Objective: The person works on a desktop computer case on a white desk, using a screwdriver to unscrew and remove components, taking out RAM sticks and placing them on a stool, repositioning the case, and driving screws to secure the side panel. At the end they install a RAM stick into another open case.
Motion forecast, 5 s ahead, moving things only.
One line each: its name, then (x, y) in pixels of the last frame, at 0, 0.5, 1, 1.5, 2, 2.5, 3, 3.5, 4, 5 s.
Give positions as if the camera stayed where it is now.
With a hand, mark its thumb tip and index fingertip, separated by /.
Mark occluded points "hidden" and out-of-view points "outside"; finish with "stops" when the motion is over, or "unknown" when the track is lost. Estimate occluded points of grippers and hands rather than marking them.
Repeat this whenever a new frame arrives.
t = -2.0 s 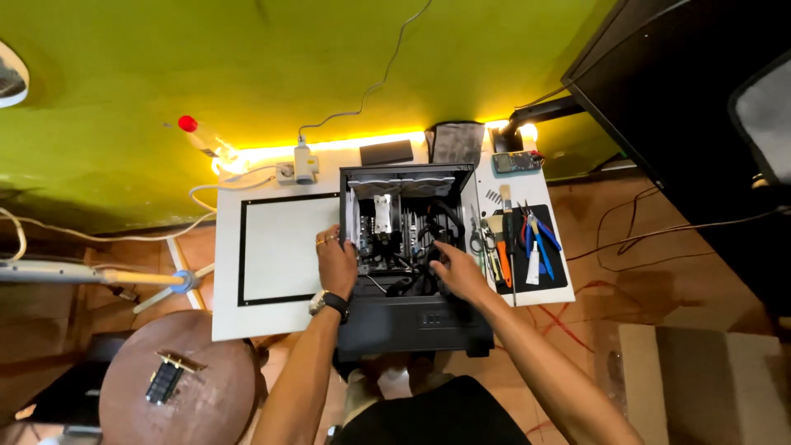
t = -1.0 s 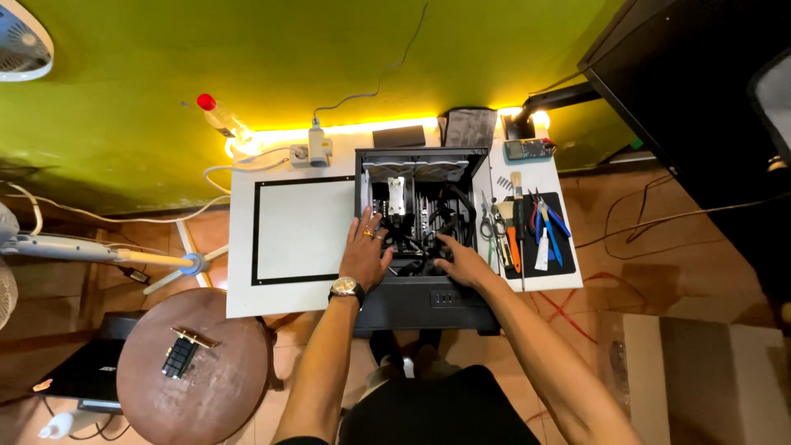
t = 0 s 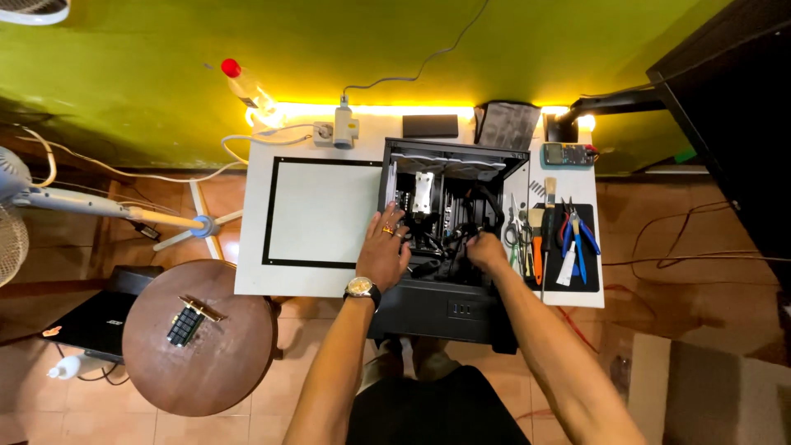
black computer case: (449, 244) (451, 239) (452, 236) (453, 241) (449, 250) (455, 243) (454, 234) (447, 246) (433, 228) (394, 173)
left hand: (408, 245)/(407, 229) (411, 237)/(411, 225) (409, 234)/(411, 223) (394, 230)/(393, 198) (388, 220)/(379, 197) (391, 124)/(401, 129) (388, 135)/(393, 146) (384, 140)/(382, 148) (335, 136)/(342, 130) (329, 223)/(336, 210)
right hand: (471, 244)/(468, 250) (485, 241)/(485, 235) (472, 255)/(472, 250) (462, 249)/(464, 232) (540, 302)/(542, 309) (544, 313)/(514, 312) (527, 305)/(516, 313) (533, 303)/(512, 312) (528, 266)/(519, 280) (497, 164)/(494, 177)

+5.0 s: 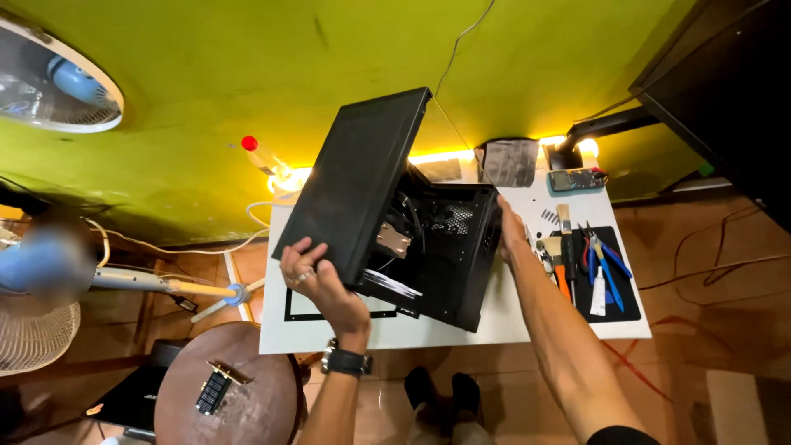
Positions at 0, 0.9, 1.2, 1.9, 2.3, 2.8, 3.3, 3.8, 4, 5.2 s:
black computer case: (389, 216) (467, 216) (467, 214) (458, 259) (458, 254) (465, 257) (499, 239) (501, 223) (497, 227) (464, 240)
screwdriver with dark green handle: (569, 266) (569, 266) (569, 266) (569, 266) (569, 266) (569, 266) (569, 266) (574, 273) (584, 277) (558, 425)
left hand: (321, 264)/(328, 252) (495, 299)/(471, 288) (500, 298)/(471, 282) (407, 302)/(369, 245) (411, 299)/(374, 250) (429, 323)/(382, 257) (457, 312)/(411, 260) (452, 311)/(416, 254) (442, 319)/(412, 261) (433, 351)/(427, 331)
right hand: (495, 198)/(496, 212) (506, 199)/(494, 201) (522, 215)/(505, 214) (504, 324)/(550, 258) (521, 295)/(557, 234) (556, 283)/(569, 242) (571, 303)/(577, 292) (568, 260)/(584, 244) (572, 266)/(593, 238) outside

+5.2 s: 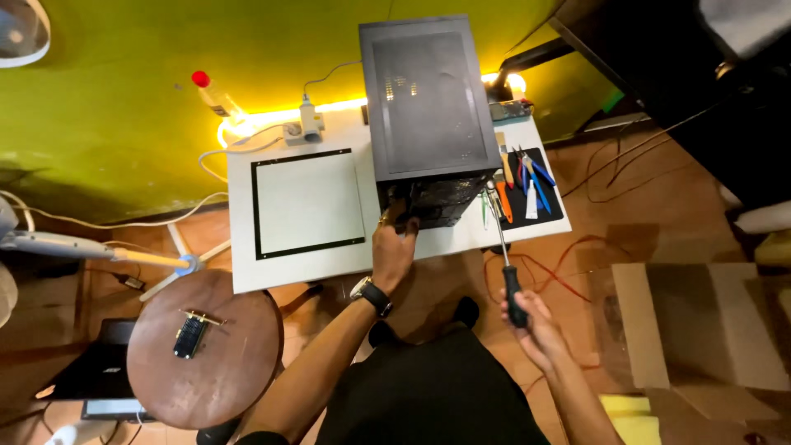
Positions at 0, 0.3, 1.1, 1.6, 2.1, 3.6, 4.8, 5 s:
black computer case: (429, 120) (431, 122) (428, 134) (432, 139) (433, 148) (427, 202) (423, 203) (421, 195)
screwdriver with dark green handle: (509, 272) (469, 289) (423, 293) (437, 297) (432, 295) (417, 352) (420, 361) (419, 362)
left hand: (412, 217)/(404, 205) (421, 201)/(409, 189) (416, 198)/(408, 193) (417, 197)/(403, 196) (414, 199)/(406, 192) (409, 211)/(406, 191) (410, 220)/(421, 227) (409, 216)/(405, 198)
right hand: (518, 296)/(519, 293) (477, 311)/(470, 288) (435, 306)/(427, 284) (444, 306)/(433, 285) (443, 303)/(441, 277) (427, 314)/(438, 279) (422, 314)/(436, 280) (420, 314)/(430, 286)

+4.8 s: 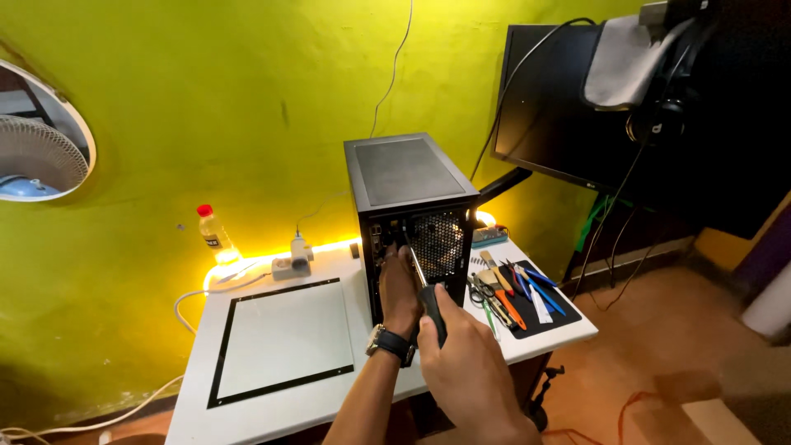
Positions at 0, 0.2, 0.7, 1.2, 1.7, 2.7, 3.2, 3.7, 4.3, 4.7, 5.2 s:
black computer case: (412, 229) (410, 231) (410, 233) (410, 233) (410, 236) (410, 238) (411, 238) (409, 239) (410, 243) stops
screwdriver with dark green handle: (426, 292) (427, 295) (434, 287) (435, 291) (436, 297) (446, 295) (442, 309) (444, 307) (436, 314) (445, 310) (456, 330)
left hand: (401, 253)/(415, 263) (399, 250)/(394, 246) (400, 249)/(397, 246) (398, 250)/(400, 249) (397, 251)/(404, 253) (400, 250)/(392, 244) (401, 250)/(391, 246) (403, 251)/(393, 245) (398, 257)/(394, 252) (400, 256)/(406, 235) (406, 261)/(405, 252)
right hand: (428, 321)/(440, 286) (426, 329)/(433, 292) (447, 313)/(453, 307) (444, 310)/(446, 306) (450, 323)/(454, 306) (475, 298)/(453, 304) (480, 306)/(448, 320) (486, 305)/(451, 314) (435, 338)/(447, 318) (445, 340)/(454, 325) (476, 349)/(478, 330)

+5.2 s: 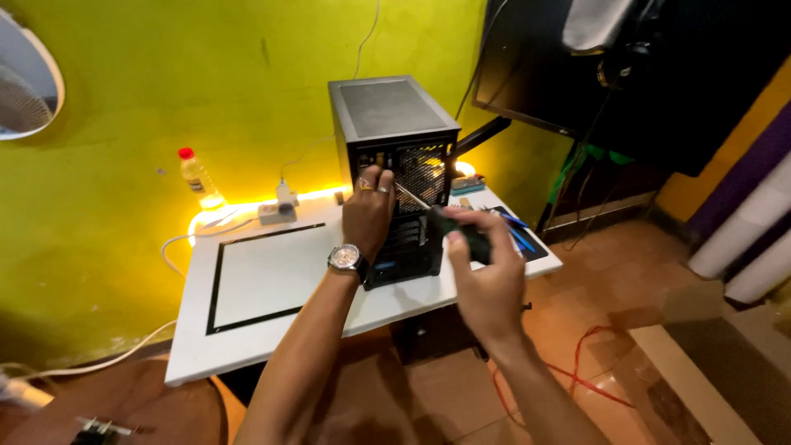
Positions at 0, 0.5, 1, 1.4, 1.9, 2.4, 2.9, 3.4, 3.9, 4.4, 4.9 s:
screwdriver with dark green handle: (438, 216) (348, 288) (391, 314) (383, 317) (471, 257) (502, 205) (510, 205) (500, 201) (489, 205) stops
small screw: hidden (307, 290) hidden hidden hidden (317, 315) stops
left hand: (391, 184)/(391, 175) (324, 293)/(324, 289) (300, 326)/(300, 320) (307, 319)/(309, 314) (322, 300)/(318, 292) (429, 188)/(403, 162) (427, 182)/(392, 166) (404, 185)/(383, 179) (399, 187)/(377, 181) stops
right hand: (453, 231)/(456, 216) (364, 280)/(371, 274) (423, 304)/(426, 310) (411, 306)/(416, 310) (505, 258)/(508, 259) (528, 217)/(540, 215) (538, 221)/(547, 219) (508, 211)/(511, 208) (495, 228)/(499, 211) (493, 229)/(495, 210) (510, 212)/(504, 209)

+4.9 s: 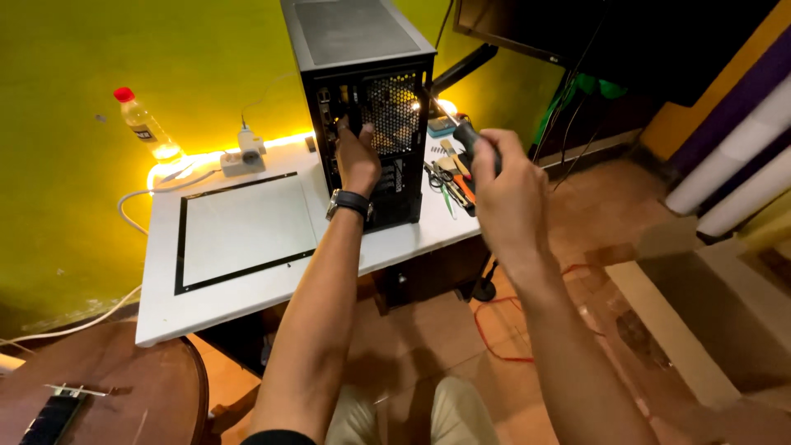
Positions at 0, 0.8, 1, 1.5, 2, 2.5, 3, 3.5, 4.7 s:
left hand: (368, 124)/(342, 118) (366, 123)/(343, 117) (369, 121)/(344, 114) (367, 122)/(342, 115) (366, 122)/(342, 115) (369, 124)/(345, 118) (369, 115)/(345, 112) (354, 109)/(348, 113) (381, 142)/(353, 126)
right hand: (484, 141)/(479, 139) (465, 142)/(483, 124) (499, 121)/(477, 144) (535, 119)/(500, 147) (517, 134)/(494, 140) (480, 122)/(480, 135) (483, 150)/(489, 139) (478, 167)/(497, 151) (494, 161)/(496, 153)

